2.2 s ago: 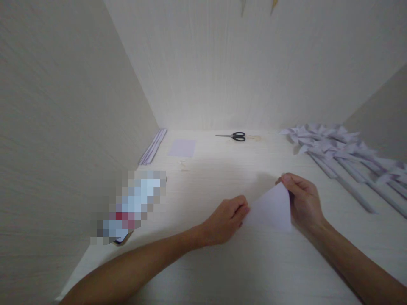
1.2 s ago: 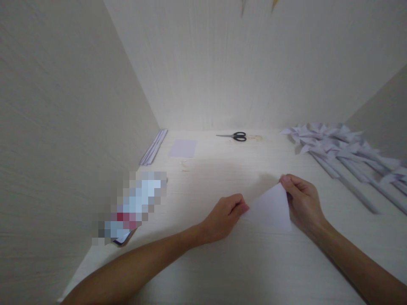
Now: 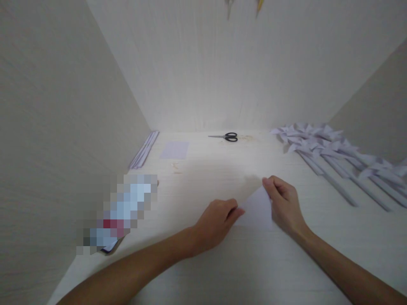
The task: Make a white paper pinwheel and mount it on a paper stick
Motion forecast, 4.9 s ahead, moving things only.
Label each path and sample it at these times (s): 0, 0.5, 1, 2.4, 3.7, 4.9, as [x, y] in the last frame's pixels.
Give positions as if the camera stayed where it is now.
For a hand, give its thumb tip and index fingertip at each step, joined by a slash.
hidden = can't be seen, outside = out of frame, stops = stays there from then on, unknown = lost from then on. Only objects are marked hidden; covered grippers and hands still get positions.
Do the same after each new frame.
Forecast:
white paper sheet: [258, 211] [257, 216] [250, 216] [251, 212] [248, 220] [248, 227]
left hand: [244, 210]/[232, 220] [249, 217]/[231, 228] [243, 208]/[232, 215] [256, 221]/[231, 226] [246, 210]/[230, 223] [244, 208]/[234, 219]
right hand: [263, 180]/[269, 196] [261, 180]/[263, 195] [256, 185]/[263, 202] [254, 184]/[258, 199] [245, 197]/[247, 208] [249, 193]/[256, 210]

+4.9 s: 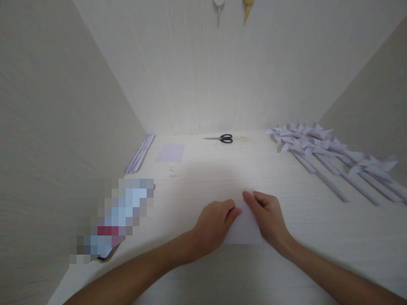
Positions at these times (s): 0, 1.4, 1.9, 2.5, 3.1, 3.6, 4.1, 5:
white paper sheet: [244, 226] [241, 213] [241, 207] [236, 190] [238, 192] [234, 191] [222, 184] [231, 197]
left hand: [239, 208]/[230, 220] [232, 199]/[215, 213] [228, 191]/[213, 205] [224, 187]/[225, 183] [241, 213]/[233, 179] [223, 188]/[227, 202] [225, 186]/[233, 190] [228, 197]/[230, 191]
right hand: [244, 193]/[251, 210] [249, 185]/[255, 199] [250, 183]/[253, 195] [240, 195]/[247, 208] [239, 198]/[249, 210] [236, 205]/[238, 211] [244, 200]/[232, 190] [239, 211]/[228, 203]

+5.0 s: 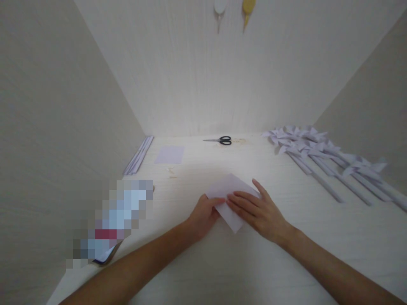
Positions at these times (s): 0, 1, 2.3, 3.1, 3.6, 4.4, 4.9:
white paper sheet: [231, 198] [233, 205] [234, 212] [231, 221] [230, 223] [243, 226] [241, 203]
left hand: [228, 198]/[230, 192] [238, 212]/[242, 206] [237, 212]/[245, 208] [238, 202]/[230, 212] [237, 205]/[228, 213] [234, 223]/[224, 217] [238, 203]/[238, 207]
right hand: [239, 211]/[228, 204] [238, 201]/[241, 208] [237, 206]/[248, 215] [236, 212]/[245, 221] [234, 215]/[249, 221] [240, 202]/[255, 216] [252, 189]/[258, 207]

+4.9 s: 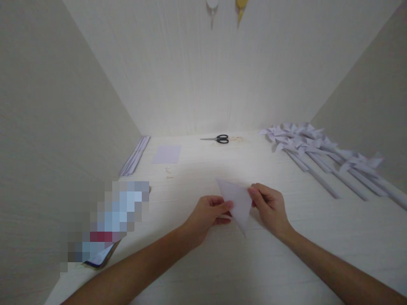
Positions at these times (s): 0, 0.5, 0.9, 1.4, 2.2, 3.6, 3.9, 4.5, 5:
white paper sheet: [238, 202] [230, 195] [240, 221] [241, 222] [244, 225] [242, 238] [238, 238] [234, 240] [233, 239]
left hand: [235, 202]/[235, 207] [225, 191]/[226, 197] [235, 210]/[231, 218] [236, 214]/[234, 222] [238, 216]/[233, 226] [241, 209]/[238, 223] [240, 206]/[239, 219] [239, 208]/[233, 223] [237, 206]/[233, 221]
right hand: [248, 188]/[254, 206] [243, 188]/[246, 205] [234, 195]/[238, 203] [241, 190]/[237, 193] [240, 189]/[239, 196] [236, 196]/[245, 206] [234, 197]/[243, 208] [233, 201]/[239, 209] [232, 199]/[233, 207]

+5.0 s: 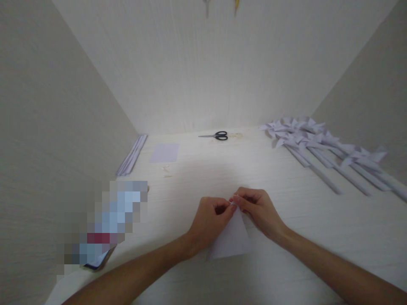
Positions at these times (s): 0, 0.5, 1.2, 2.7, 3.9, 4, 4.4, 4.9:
white paper sheet: [233, 238] [233, 238] [240, 199] [210, 200] [209, 196] [209, 196] [214, 197] [218, 217]
left hand: [237, 204]/[233, 220] [238, 202]/[228, 221] [229, 198]/[226, 204] [211, 169]/[216, 172] [208, 169]/[211, 176] [208, 169]/[211, 177] [211, 174]/[214, 177] [218, 180]/[222, 185]
right hand: [232, 197]/[233, 206] [234, 198]/[237, 208] [252, 176]/[253, 183] [230, 216]/[237, 222] [233, 208]/[239, 217] [234, 207]/[240, 217] [235, 205]/[241, 211] [220, 199]/[227, 211]

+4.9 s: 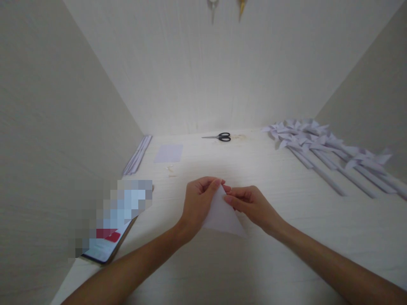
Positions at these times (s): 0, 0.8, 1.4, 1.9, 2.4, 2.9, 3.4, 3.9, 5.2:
white paper sheet: [222, 215] [222, 212] [223, 193] [227, 215] [236, 199] [240, 205] [242, 208] [232, 228] [245, 205]
left hand: [222, 179]/[226, 184] [220, 178]/[224, 188] [215, 173]/[215, 177] [232, 209]/[217, 212] [233, 191]/[220, 204] [238, 198]/[225, 211] [238, 199]/[225, 212] [236, 192]/[232, 208] [223, 183]/[224, 203]
right hand: [224, 197]/[230, 209] [225, 196]/[236, 206] [234, 192]/[240, 200] [231, 210]/[236, 216] [246, 179]/[246, 190] [248, 175]/[248, 190] [247, 177]/[249, 190] [236, 190]/[244, 207] [250, 174]/[259, 189]

